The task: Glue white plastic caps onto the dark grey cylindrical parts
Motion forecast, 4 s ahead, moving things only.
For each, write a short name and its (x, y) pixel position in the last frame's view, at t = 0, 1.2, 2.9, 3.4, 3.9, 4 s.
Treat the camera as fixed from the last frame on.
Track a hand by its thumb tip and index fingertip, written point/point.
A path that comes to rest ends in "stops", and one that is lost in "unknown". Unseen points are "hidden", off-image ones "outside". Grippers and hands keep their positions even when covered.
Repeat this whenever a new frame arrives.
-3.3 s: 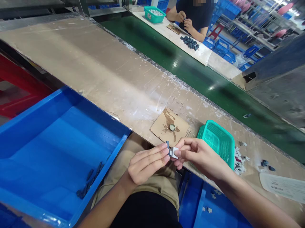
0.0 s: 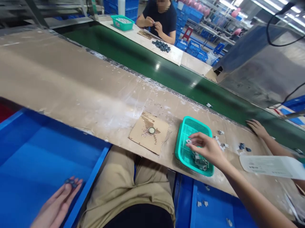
white plastic cap: (189, 141) (130, 154) (203, 99) stops
white plastic cap: hidden hidden hidden (196, 150) (170, 132) (157, 132)
dark grey cylindrical part: hidden hidden hidden hidden (65, 190) (75, 181)
right hand: (186, 144)/(188, 140) (149, 149)/(149, 148) (197, 149)/(194, 143) (196, 155)/(194, 150) (174, 134)/(171, 128) (163, 133)/(161, 128)

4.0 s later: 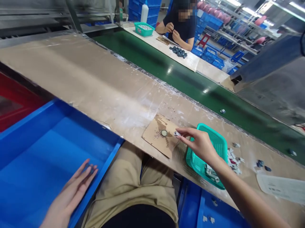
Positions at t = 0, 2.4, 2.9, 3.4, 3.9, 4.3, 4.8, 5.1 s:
white plastic cap: (177, 134) (230, 110) stops
white plastic cap: hidden hidden hidden (200, 137) (162, 133) (163, 132) (175, 152) (173, 163)
dark grey cylindrical part: hidden hidden hidden (79, 176) (112, 163) (125, 160) (161, 154) (168, 162)
right hand: (178, 136)/(175, 131) (218, 143)/(214, 139) (212, 152)/(206, 152) (196, 140)/(195, 133) (167, 133)/(163, 130) (167, 133)/(164, 130) (178, 152)/(174, 142) (176, 162)/(175, 153)

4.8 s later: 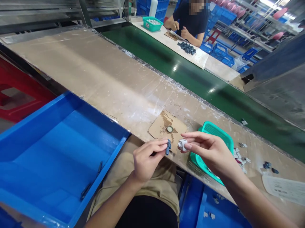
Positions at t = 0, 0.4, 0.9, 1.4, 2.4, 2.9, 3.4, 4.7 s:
white plastic cap: (183, 145) (181, 154) (186, 144) (183, 150) (245, 104) stops
dark grey cylindrical part: (168, 147) (174, 155) (172, 148) (177, 151) hidden hidden hidden hidden
white plastic cap: hidden hidden hidden hidden hidden hidden (216, 145) (181, 146)
dark grey cylindrical part: hidden hidden hidden hidden hidden hidden (95, 162) (168, 144)
left hand: (166, 150)/(167, 150) (169, 160)/(175, 157) (171, 151)/(170, 150) (180, 155)/(176, 152) unknown
right hand: (185, 145)/(181, 136) (184, 154)/(182, 147) (187, 145)/(187, 139) (186, 153)/(191, 147) (223, 110)/(224, 108) (219, 165)/(213, 160) (219, 146)/(210, 139) (182, 145)/(185, 138)

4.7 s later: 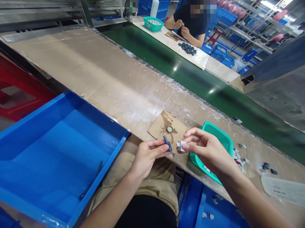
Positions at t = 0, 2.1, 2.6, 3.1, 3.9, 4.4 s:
white plastic cap: (181, 146) (239, 114) stops
white plastic cap: hidden hidden hidden (210, 155) (170, 129) (174, 150)
dark grey cylindrical part: hidden hidden hidden (93, 169) (147, 150) (165, 149)
right hand: (183, 145)/(185, 138) (224, 106)/(225, 107) (212, 162)/(205, 156) (210, 155)/(210, 153) (172, 131)/(175, 125) (175, 153)/(181, 144)

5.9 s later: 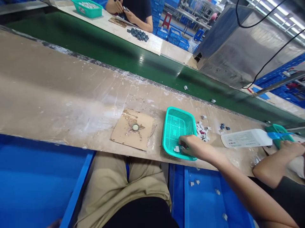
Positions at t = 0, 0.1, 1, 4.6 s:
white plastic cap: hidden hidden (136, 128) (175, 106)
right hand: (186, 150)/(181, 149) (184, 147)/(178, 147) (142, 129)/(139, 124) (166, 134)/(164, 130)

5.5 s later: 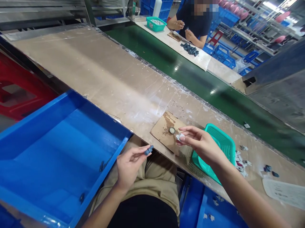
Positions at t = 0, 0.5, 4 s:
white plastic cap: (179, 137) (180, 150) (272, 132)
dark grey cylindrical part: (149, 150) (169, 154) hidden
left hand: (147, 154)/(146, 151) (171, 153)/(169, 148) (189, 204)/(182, 189)
right hand: (180, 137)/(179, 131) (186, 153)/(190, 142) (243, 194)/(248, 197)

